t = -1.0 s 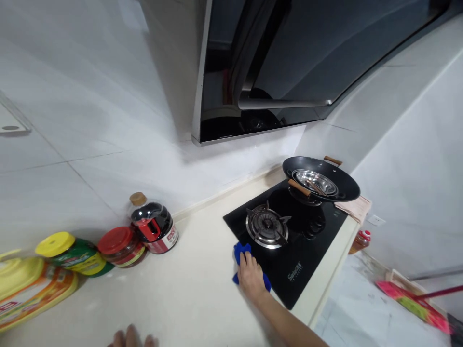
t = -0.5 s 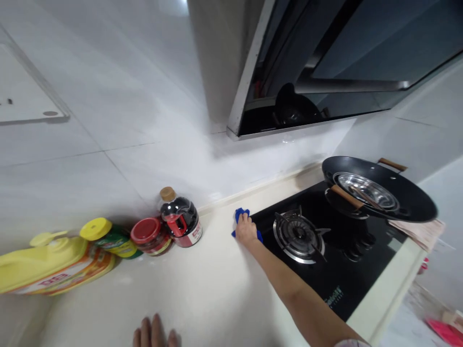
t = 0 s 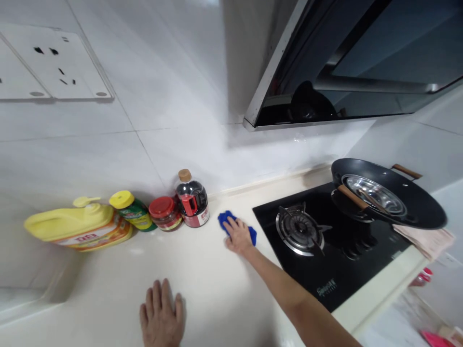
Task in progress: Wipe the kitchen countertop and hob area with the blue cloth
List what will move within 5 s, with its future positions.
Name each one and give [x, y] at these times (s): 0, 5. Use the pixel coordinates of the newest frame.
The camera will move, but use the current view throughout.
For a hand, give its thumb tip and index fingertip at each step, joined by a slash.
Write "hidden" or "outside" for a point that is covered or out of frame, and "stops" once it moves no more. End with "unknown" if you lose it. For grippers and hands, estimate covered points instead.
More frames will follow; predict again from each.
blue cloth: [236, 227] [289, 344]
right hand: [227, 239]/[224, 223] outside/[274, 336]

